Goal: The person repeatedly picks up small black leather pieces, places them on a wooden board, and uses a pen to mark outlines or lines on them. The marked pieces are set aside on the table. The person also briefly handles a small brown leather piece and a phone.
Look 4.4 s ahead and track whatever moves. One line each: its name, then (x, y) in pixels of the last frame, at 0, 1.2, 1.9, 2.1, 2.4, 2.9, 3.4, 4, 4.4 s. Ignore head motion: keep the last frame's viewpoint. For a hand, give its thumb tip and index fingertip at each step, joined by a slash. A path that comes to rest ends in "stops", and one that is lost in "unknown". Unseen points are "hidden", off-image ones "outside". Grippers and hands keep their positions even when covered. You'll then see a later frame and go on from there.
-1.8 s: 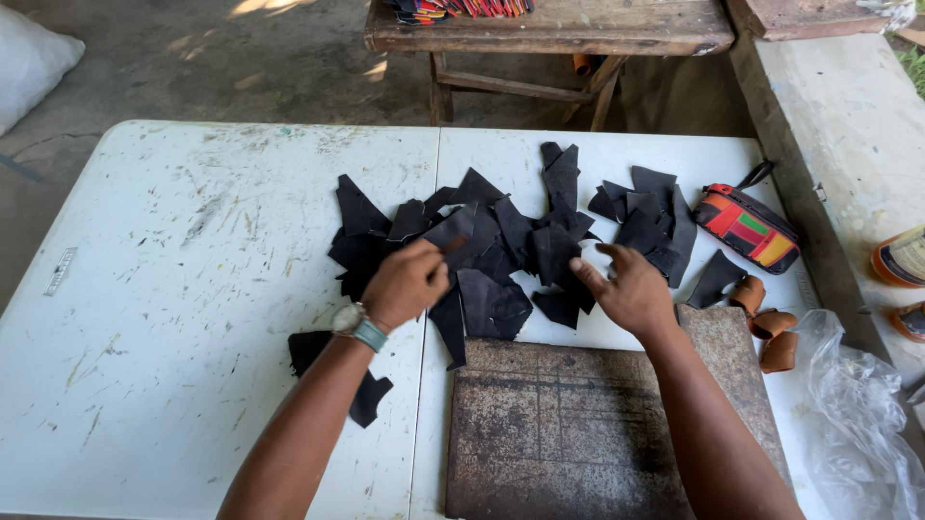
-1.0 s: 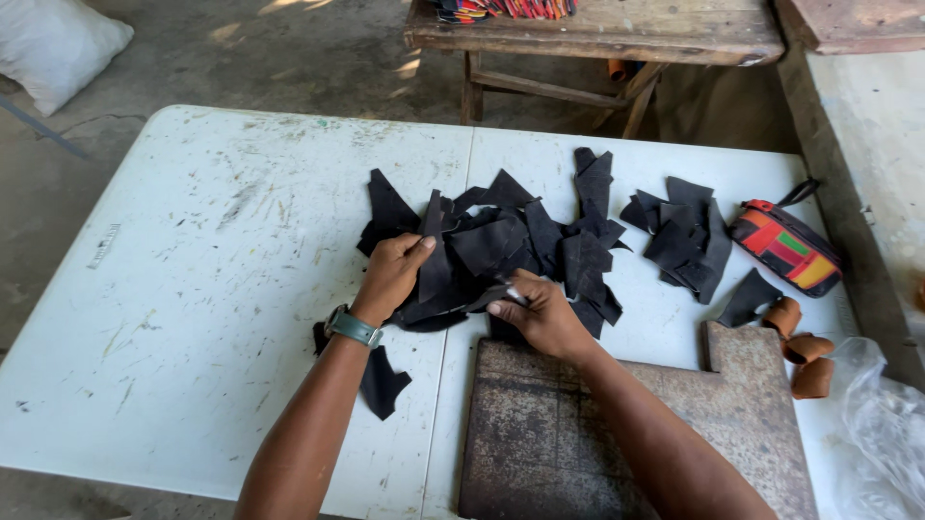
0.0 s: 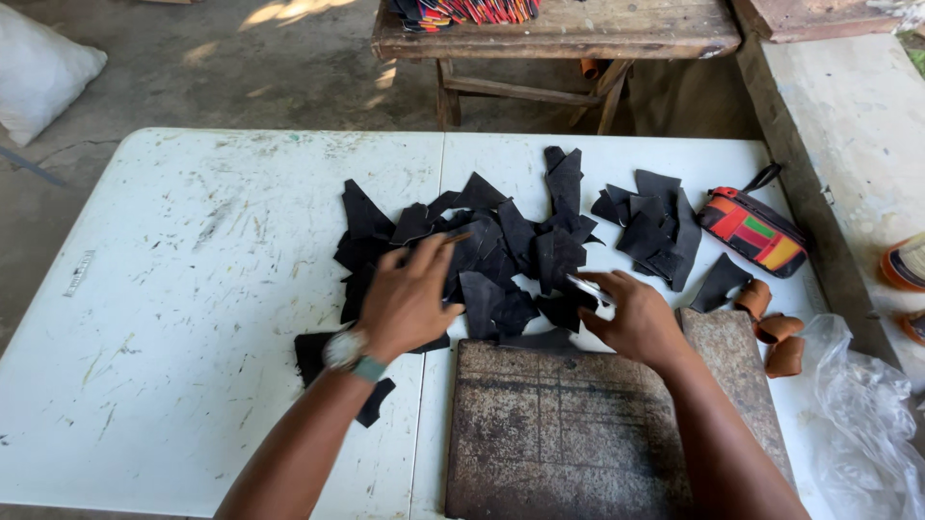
white and black pen: (585, 287) (554, 258) (513, 312) (537, 338) (639, 271) (560, 279) (549, 263) (579, 266) (594, 295)
small brown leather strip: (457, 237) (485, 216) (479, 231) (485, 234) (483, 242) (398, 219) (428, 232) (444, 236) (478, 253)
curved pointed black leather piece: hidden (498, 296) (492, 330) (501, 304) (617, 231) (615, 255) stops
wide triangular black leather piece: hidden hidden hidden hidden hidden (518, 276) (521, 281) (538, 281) (511, 297)
long tapered black leather piece: hidden hidden hidden hidden hidden (430, 239) (460, 254) (416, 292) (390, 315)
left hand: (455, 314)/(437, 248) (471, 233)/(498, 234) (464, 236)/(496, 246) (471, 243)/(500, 250) (511, 309)/(487, 259) (418, 253)/(411, 249) (445, 262)/(437, 255) (459, 269)/(444, 249) (510, 308)/(492, 270)
right hand: (581, 312)/(581, 271) (530, 261)/(529, 262) (513, 316)/(497, 292) (529, 338)/(529, 311) (630, 275)/(638, 256) (540, 306)/(565, 289) (520, 278)/(515, 276) (539, 288)/(542, 292) (550, 294)/(547, 291)

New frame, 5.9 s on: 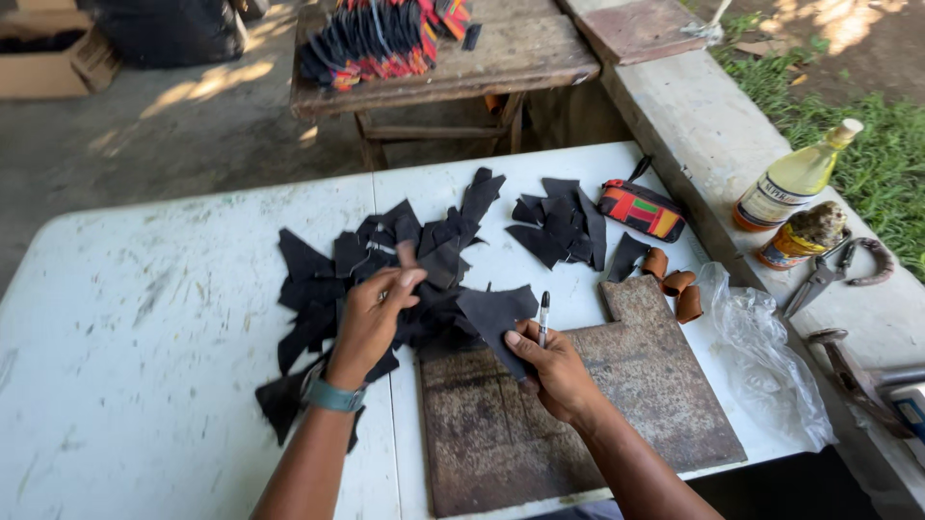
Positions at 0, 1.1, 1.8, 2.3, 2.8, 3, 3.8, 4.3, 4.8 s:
white and black pen: (543, 318) (469, 310) (604, 396) (605, 408) (636, 344) (628, 358) (580, 400) (650, 401) (634, 414)
small brown leather strip: (406, 256) (218, 418) (355, 449) (351, 439) (342, 459) (312, 444) (489, 414) (542, 427) (573, 419)
flared black leather piece: (626, 257) (626, 257) (626, 257) (626, 257) (626, 257) (626, 257) (534, 414) (546, 413) (570, 409)
notched black leather piece: (334, 448) (334, 448) (365, 463) (373, 459) (371, 482) (376, 475) stops
wide triangular black leather piece: (499, 318) (449, 275) stops
left hand: (407, 275)/(421, 275) (273, 437)/(254, 415) (390, 488)/(365, 468) (376, 465)/(371, 467) (370, 480)/(354, 471) (350, 464)/(335, 450) (475, 430)/(475, 414) (522, 436)/(521, 428) (561, 419)/(555, 418)
right hand: (512, 333)/(507, 340) (453, 351)/(472, 299) (562, 382)/(554, 395) (550, 397)/(552, 398) (606, 343)/(610, 318) (603, 342)/(608, 319) (577, 399)/(559, 384) (612, 391)/(621, 390) (602, 414)/(610, 397)

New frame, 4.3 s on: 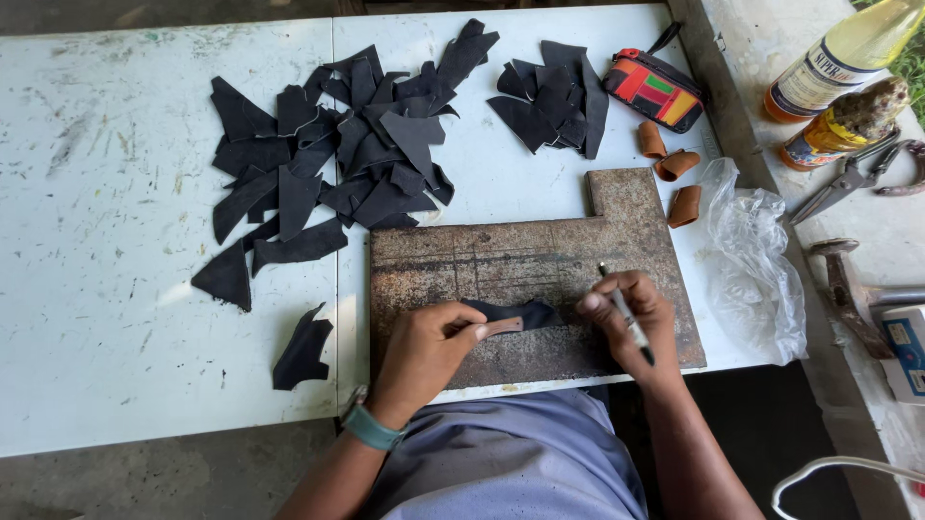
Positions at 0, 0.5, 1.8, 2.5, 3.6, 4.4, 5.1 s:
white and black pen: (626, 313) (604, 325) (574, 333) (576, 334) (587, 330) (573, 334) (568, 338)
small brown leather strip: (502, 326) (537, 322) (527, 322) (535, 325) (492, 324) (502, 321) (527, 326)
flared black leather piece: (509, 312) (538, 311) (526, 314) (532, 315) (511, 322) (519, 320) (496, 324)
left hand: (478, 332)/(478, 324) (524, 320)/(518, 319) (518, 331)/(510, 304) (523, 338)/(512, 326) (478, 332)/(463, 335) (484, 327)/(472, 324) (491, 285)/(493, 280)
right hand: (586, 299)/(597, 299) (570, 321)/(582, 305) (555, 329)/(568, 316) (558, 326)/(568, 311) (568, 316)/(575, 309) (559, 327)/(565, 313) (556, 332)/(561, 312)

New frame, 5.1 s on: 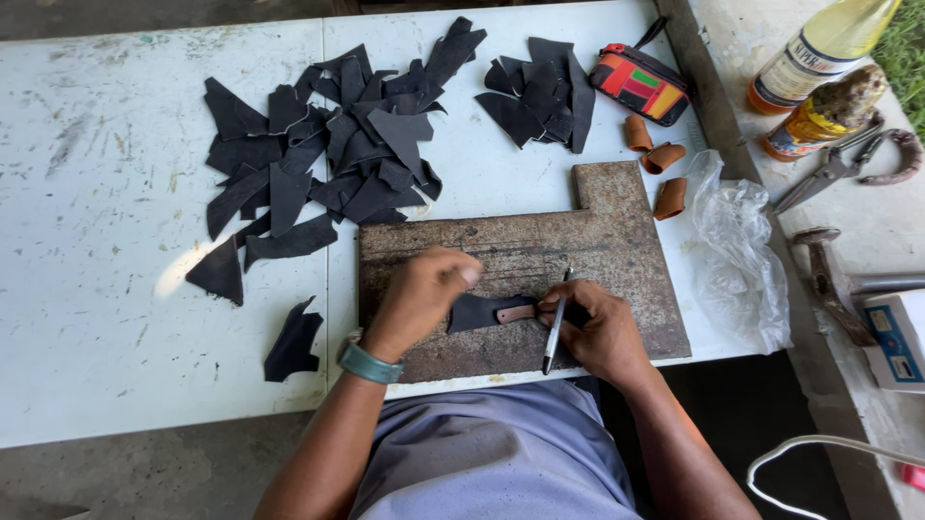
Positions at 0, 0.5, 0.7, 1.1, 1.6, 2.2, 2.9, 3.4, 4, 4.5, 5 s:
white and black pen: (556, 325) (560, 325) (558, 323) (648, 274) (511, 273) (498, 280) (515, 260) (528, 270) (519, 267) (526, 261) (538, 259)
small brown leather strip: (516, 313) (520, 312) (518, 309) (536, 303) hidden hidden hidden hidden hidden hidden hidden
flared black leather piece: (484, 312) (518, 301) (517, 299) (497, 298) (478, 305) (478, 304) (480, 304) (475, 308) stops
left hand: (479, 273)/(481, 268) (501, 312)/(503, 297) (501, 310)/(506, 296) (523, 326)/(533, 307) (545, 371)/(529, 335) (552, 371)/(544, 379) (549, 365)/(537, 357) (532, 353)/(525, 314) (550, 363)/(534, 320) stops
right hand: (545, 319)/(550, 299) (548, 319)/(554, 300) (550, 314)/(555, 299) (610, 268)/(601, 247) (495, 303)/(504, 293) (493, 309)/(500, 295) (498, 288)/(507, 281) (522, 295)/(533, 282) (500, 299)/(505, 284) (507, 292)/(515, 283) (516, 294)/(525, 281)

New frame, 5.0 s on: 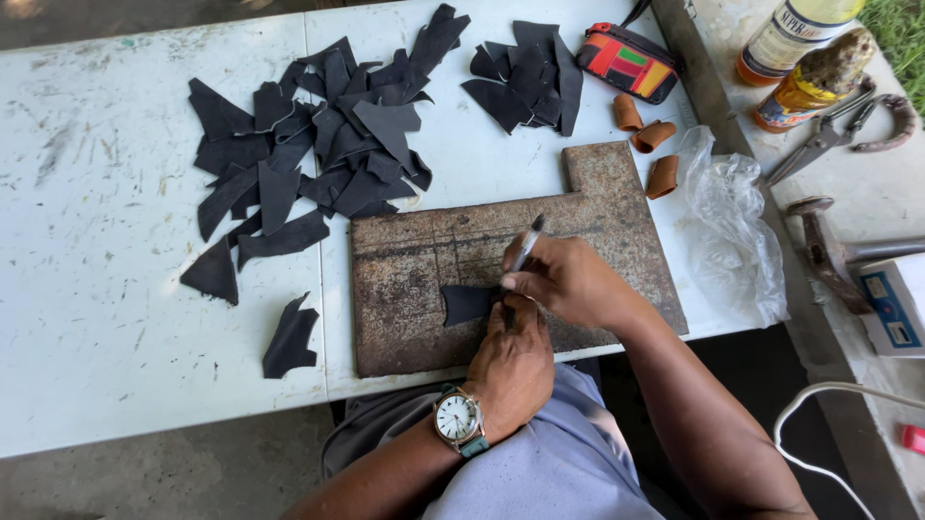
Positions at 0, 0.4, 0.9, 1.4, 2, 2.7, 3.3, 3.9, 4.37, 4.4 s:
white and black pen: (526, 247) (526, 257) (508, 256) (577, 269) (559, 274) (569, 287) (573, 283) (537, 293) (564, 279) (568, 278)
flared black leather piece: (468, 303) (467, 306) (463, 304) (481, 301) (516, 290) (509, 299) (510, 296) (473, 316) (505, 301) (505, 300)
left hand: (540, 347)/(524, 304) (538, 345)/(523, 310) (537, 348)/(522, 312) (516, 323)/(515, 314) (498, 313)/(524, 301) (495, 297)/(519, 295) (500, 300)/(519, 295) (497, 301)/(509, 293) (498, 300)/(519, 294) (498, 300)/(519, 294)
right hand: (507, 282)/(514, 269) (507, 285)/(513, 276) (491, 288)/(496, 275) (551, 292)/(560, 282) (545, 294)/(546, 287) (529, 310)/(533, 300) (540, 304)/(548, 293) (507, 314)/(504, 303) (533, 302)/(540, 293) (531, 303)/(539, 295)

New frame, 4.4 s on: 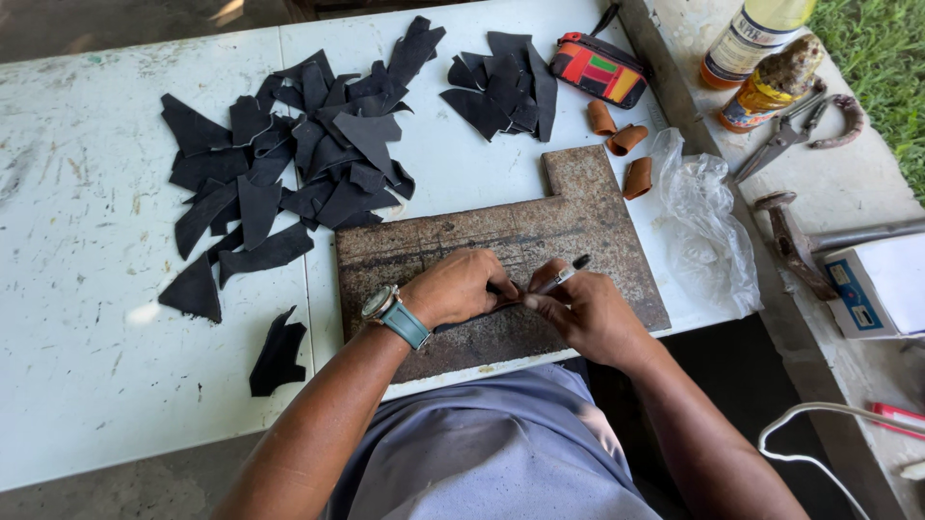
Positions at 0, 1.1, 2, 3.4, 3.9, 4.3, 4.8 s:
white and black pen: (561, 276) (545, 278) (527, 312) (504, 256) (560, 255) (555, 285) (539, 297)
flared black leather piece: (499, 302) (500, 301) (466, 310) (458, 309) (463, 306) (458, 300) (501, 291)
left hand: (493, 302)/(512, 295) (490, 295)/(508, 294) (496, 288)/(513, 286) (530, 351)/(521, 354) (517, 339)/(510, 321) (492, 322)/(510, 299) (482, 299)/(500, 298)
right hand: (527, 303)/(534, 294) (525, 302)/(532, 290) (500, 319)/(501, 302) (482, 286)/(491, 277) (532, 279)/(538, 272) (532, 298)/(535, 291) (505, 315)/(512, 305)

